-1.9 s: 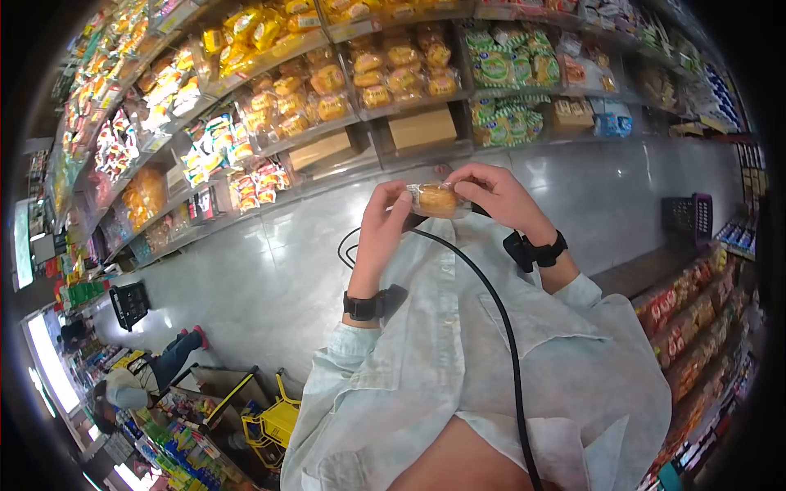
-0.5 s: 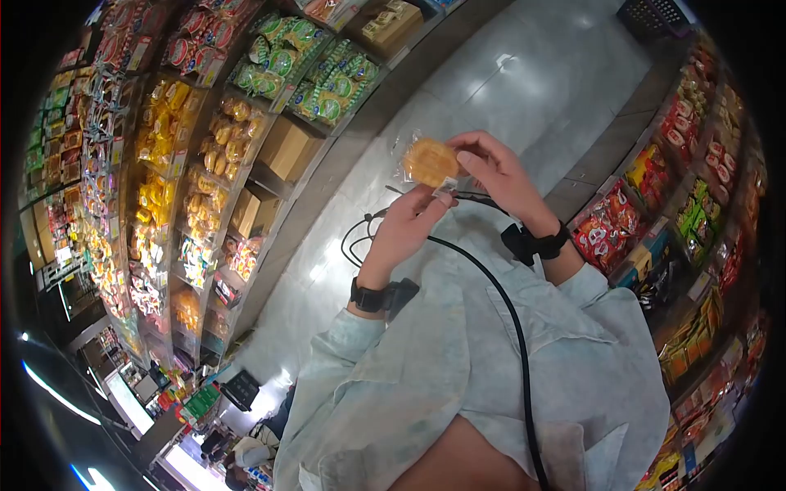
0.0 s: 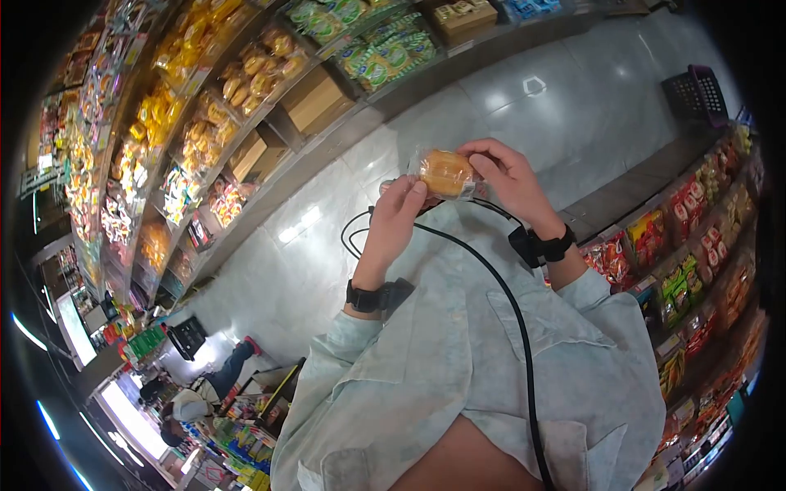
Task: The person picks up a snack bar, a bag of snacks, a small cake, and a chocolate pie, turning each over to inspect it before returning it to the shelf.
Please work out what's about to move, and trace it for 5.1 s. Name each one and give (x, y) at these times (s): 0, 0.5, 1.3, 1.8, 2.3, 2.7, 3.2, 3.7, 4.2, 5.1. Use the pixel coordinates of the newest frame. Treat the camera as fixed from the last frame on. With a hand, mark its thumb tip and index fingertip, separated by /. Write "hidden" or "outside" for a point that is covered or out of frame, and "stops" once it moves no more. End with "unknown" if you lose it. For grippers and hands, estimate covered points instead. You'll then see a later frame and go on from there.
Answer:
small bun in clear wrapper: (446, 173) (336, 168) (285, 119) (273, 60) (286, 64) stops
small bun in clear wrapper: (265, 81) (265, 81) (265, 81) (265, 81) (265, 81) (265, 81) (265, 81) (268, 88) (335, 89) (315, 119)
left hand: (421, 184)/(431, 184) (288, 196)/(298, 190) (260, 140)/(248, 130) (263, 55)/(258, 52) (270, 90)/(271, 92) (249, 100)/(256, 97) (242, 104)/(254, 98) (224, 126)/(232, 109) (291, 108)/(299, 96) (271, 136)/(266, 126)
right hand: (474, 159)/(459, 152) (304, 157)/(299, 145) (245, 114)/(248, 111) (249, 52)/(247, 45) (279, 67)/(278, 64) (266, 91)/(268, 87) (272, 113)/(277, 105) (263, 88)/(272, 79) (327, 65)/(324, 65) (311, 92)/(309, 93)

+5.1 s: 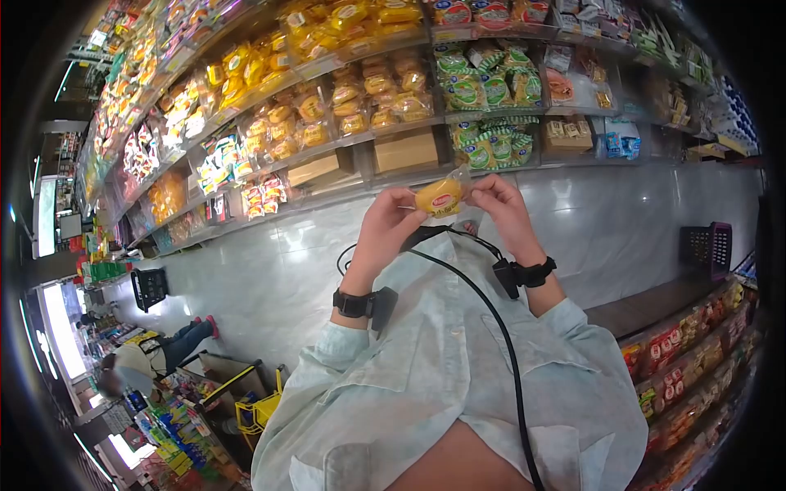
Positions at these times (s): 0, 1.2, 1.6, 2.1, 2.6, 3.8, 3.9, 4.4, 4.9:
small bun in clear wrapper: (440, 198) (355, 287) (423, 267) (477, 245) (418, 218) (312, 193) (319, 180) (359, 108) (371, 110)
left hand: (423, 214)/(418, 197) (319, 305)/(313, 301) (401, 275)/(396, 281) (463, 240)/(452, 252) (379, 253)/(376, 242) (276, 205)/(302, 198) (291, 189)/(310, 185) (342, 112)/(342, 112) (376, 108)/(380, 102)
right hand: (476, 192)/(472, 191) (352, 279)/(348, 277) (437, 250)/(433, 251) (503, 227)/(488, 228) (414, 241)/(421, 215) (305, 204)/(302, 184) (320, 183)/(318, 168) (367, 109)/(364, 94) (376, 124)/(374, 117)

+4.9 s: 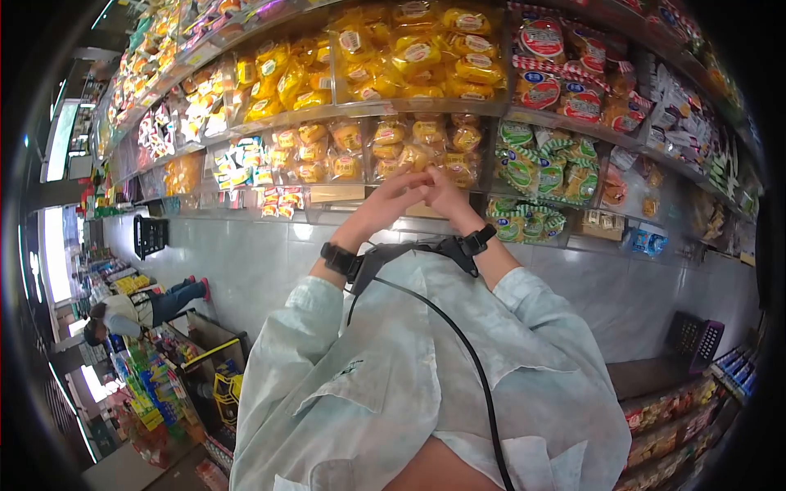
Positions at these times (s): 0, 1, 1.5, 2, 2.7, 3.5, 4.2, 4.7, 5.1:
small cake in clear printed wrapper: (311, 172) (311, 172) (311, 172) (311, 172) (311, 172) (268, 202) (362, 304) (335, 287) (296, 257)
left hand: (422, 192)/(427, 178) (266, 295)/(277, 287) (268, 329)/(276, 323) (256, 256)/(263, 252) (264, 178)/(264, 167) (237, 222)/(234, 219) (319, 311)/(315, 306) (294, 288)/(307, 282) (254, 248)/(265, 250)
right hand: (415, 185)/(415, 174) (394, 189)/(396, 185) (418, 177)/(418, 177) (426, 167)/(427, 166) (370, 226)/(375, 221) (294, 261)/(302, 247) (354, 331)/(364, 315) (329, 313)/(335, 295) (282, 271)/(285, 262)

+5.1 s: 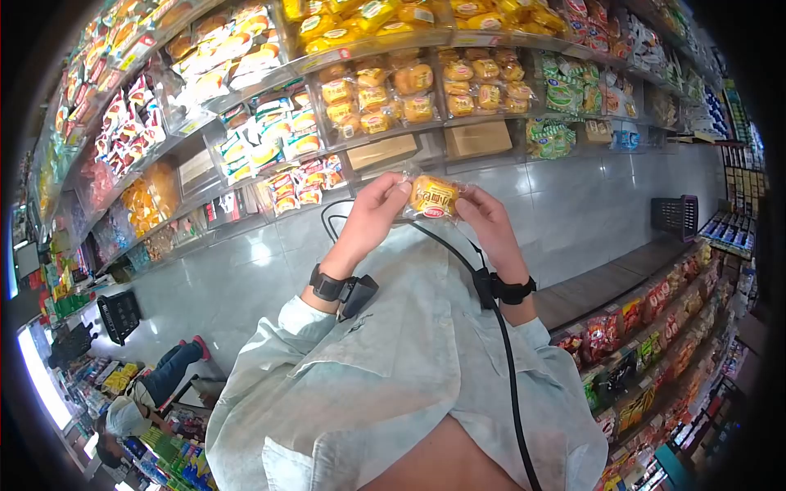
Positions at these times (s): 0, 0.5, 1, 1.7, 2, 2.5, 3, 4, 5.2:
small cake in clear printed wrapper: (432, 198) (369, 196) (383, 200) (500, 214) (476, 201) (366, 136) (352, 131) (376, 121) (376, 121)
small cake in clear printed wrapper: (418, 109) (418, 109) (418, 109) (418, 109) (418, 109) (418, 109) (418, 109) (416, 111) (368, 141)
left hand: (408, 187)/(414, 190) (330, 163)/(340, 166) (354, 168)/(360, 173) (497, 226)/(491, 221) (468, 213)/(456, 207) (347, 156)/(341, 149) (328, 139)/(321, 120) (421, 118)/(401, 110) (348, 158)/(352, 146)
right hand: (458, 202)/(450, 195) (372, 216)/(374, 199) (387, 225)/(389, 203) (532, 217)/(530, 216) (511, 217)/(506, 208) (389, 152)/(387, 134) (356, 132)/(361, 112) (431, 119)/(429, 101) (376, 116)/(373, 117)

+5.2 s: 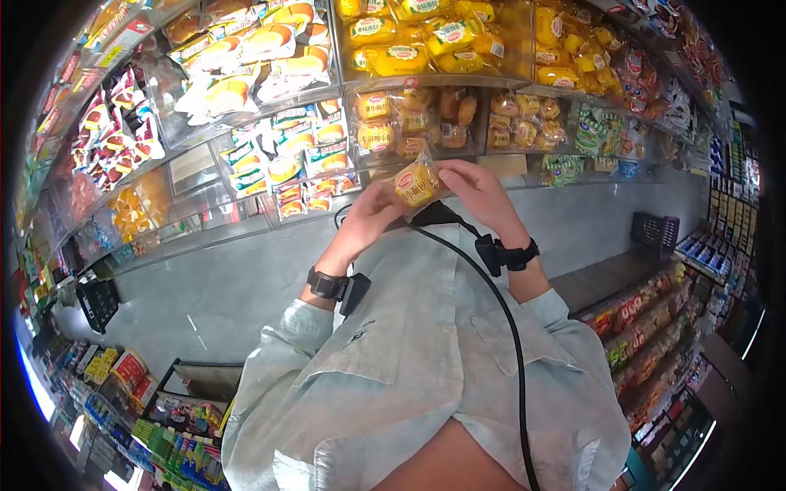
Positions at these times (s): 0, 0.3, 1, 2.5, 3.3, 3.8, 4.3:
small cake in clear printed wrapper: (416, 184) (426, 192) (510, 257) (416, 324) (460, 186) (455, 142) (456, 143)
left hand: (400, 207)/(402, 191) (404, 210)/(406, 194) (511, 288)/(512, 275) (404, 352)/(407, 344) (454, 202)/(450, 208) (459, 177)/(442, 152) (343, 190)/(338, 181)
right hand: (443, 174)/(434, 168) (453, 183)/(445, 175) (546, 250)/(536, 248) (412, 333)/(412, 328) (498, 198)/(494, 181) (486, 171)/(482, 146) (462, 157)/(459, 149)

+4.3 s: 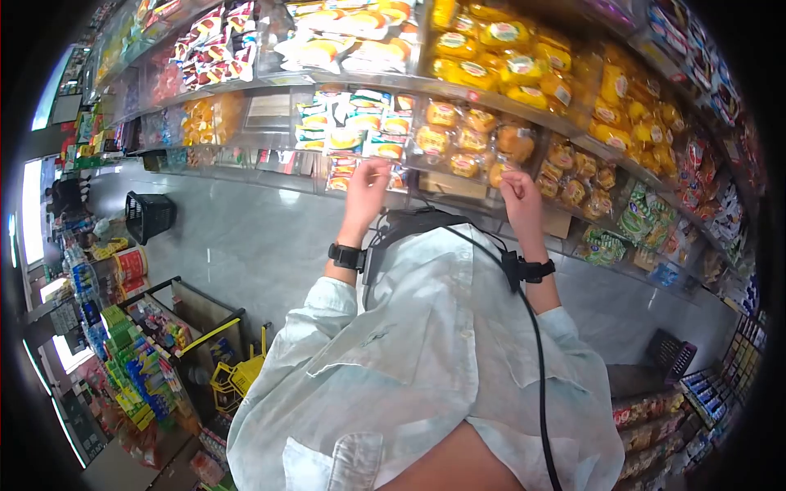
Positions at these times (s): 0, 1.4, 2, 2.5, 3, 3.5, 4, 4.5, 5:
white and green pie packet: (384, 151) (438, 228) (434, 293) (349, 316) (363, 292) (414, 255) (429, 231) (409, 215) (353, 147)
left hand: (386, 173)/(384, 164) (429, 268)/(428, 268) (438, 341)/(444, 320) (338, 355)/(346, 341) (353, 331)/(360, 315) (415, 293)/(420, 283) (429, 266)/(430, 271) (397, 243)/(399, 246) (323, 160)/(322, 148)
right hand: (502, 184)/(502, 176) (473, 237)/(460, 224) (448, 288)/(435, 282) (333, 319)/(329, 310) (358, 301)/(349, 285) (439, 256)/(427, 240) (468, 230)/(457, 220) (444, 221)/(438, 203) (357, 165)/(363, 150)

